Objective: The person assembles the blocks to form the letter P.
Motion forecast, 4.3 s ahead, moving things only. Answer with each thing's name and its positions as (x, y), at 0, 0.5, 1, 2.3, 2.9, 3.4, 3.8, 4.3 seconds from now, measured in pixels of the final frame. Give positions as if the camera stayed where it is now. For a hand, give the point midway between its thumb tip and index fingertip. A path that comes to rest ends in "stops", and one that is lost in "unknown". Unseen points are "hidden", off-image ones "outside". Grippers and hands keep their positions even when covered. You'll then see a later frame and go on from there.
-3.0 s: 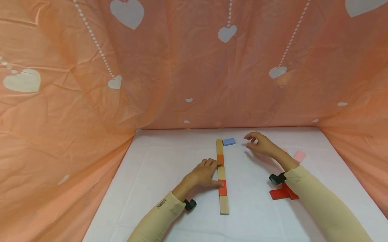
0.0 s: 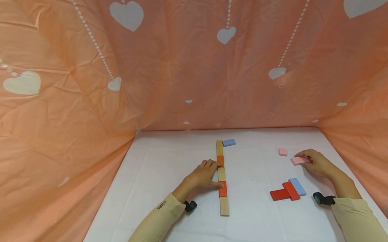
pink rectangular block: (299, 161) (294, 157) (278, 151) (246, 144) (242, 142) stops
right hand: (297, 162) (290, 158) (276, 153) (244, 146) (240, 144) stops

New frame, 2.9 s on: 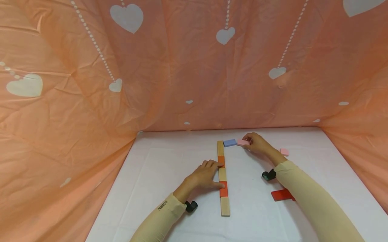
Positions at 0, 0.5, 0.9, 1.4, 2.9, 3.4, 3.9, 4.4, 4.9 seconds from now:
dark red rectangular block: (281, 195) (281, 195) (281, 195) (281, 195) (281, 195) (281, 195) (281, 195) (281, 194) (275, 188)
right hand: (241, 144) (241, 144) (241, 144) (241, 144) (267, 171) (274, 187) (276, 196) (277, 198) (271, 191)

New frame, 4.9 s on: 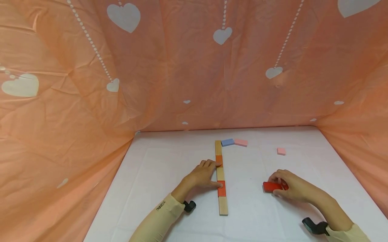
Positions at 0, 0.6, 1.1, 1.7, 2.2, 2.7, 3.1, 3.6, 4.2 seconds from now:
dark red rectangular block: (272, 187) (262, 167) (256, 155) (254, 151) stops
right hand: (269, 190) (258, 170) (254, 157) (250, 150) stops

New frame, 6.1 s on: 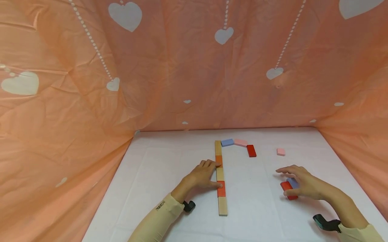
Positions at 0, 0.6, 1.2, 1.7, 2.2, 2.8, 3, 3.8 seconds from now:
bright red rectangular block: (289, 190) (289, 190) (287, 188) (274, 180) (263, 175) (255, 169) (256, 167) (251, 163)
right hand: (277, 184) (285, 193) (283, 192) (270, 183) (259, 177) (252, 171) (252, 169) (249, 167)

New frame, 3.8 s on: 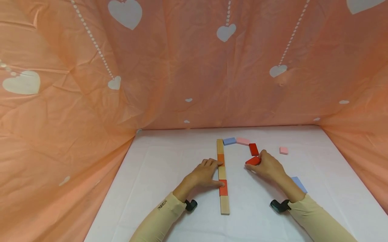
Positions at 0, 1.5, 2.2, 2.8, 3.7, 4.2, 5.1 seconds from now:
small pink square block: (284, 150) (284, 150) (284, 150) (284, 150) (284, 150) (284, 150) (266, 149)
right hand: (251, 165) (252, 163) (252, 163) (260, 158) (278, 150) (281, 151) (264, 151)

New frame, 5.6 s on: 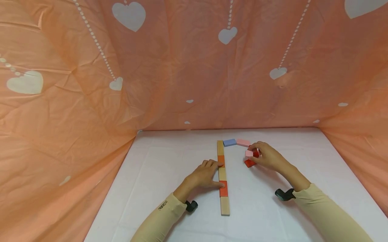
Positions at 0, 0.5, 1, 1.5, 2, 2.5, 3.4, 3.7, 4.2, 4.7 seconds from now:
small pink square block: (249, 154) (237, 158) (230, 163) stops
right hand: (247, 155) (235, 160) (227, 165) (226, 166) (226, 165) (238, 164) (269, 167) (279, 172) (288, 179) (291, 181)

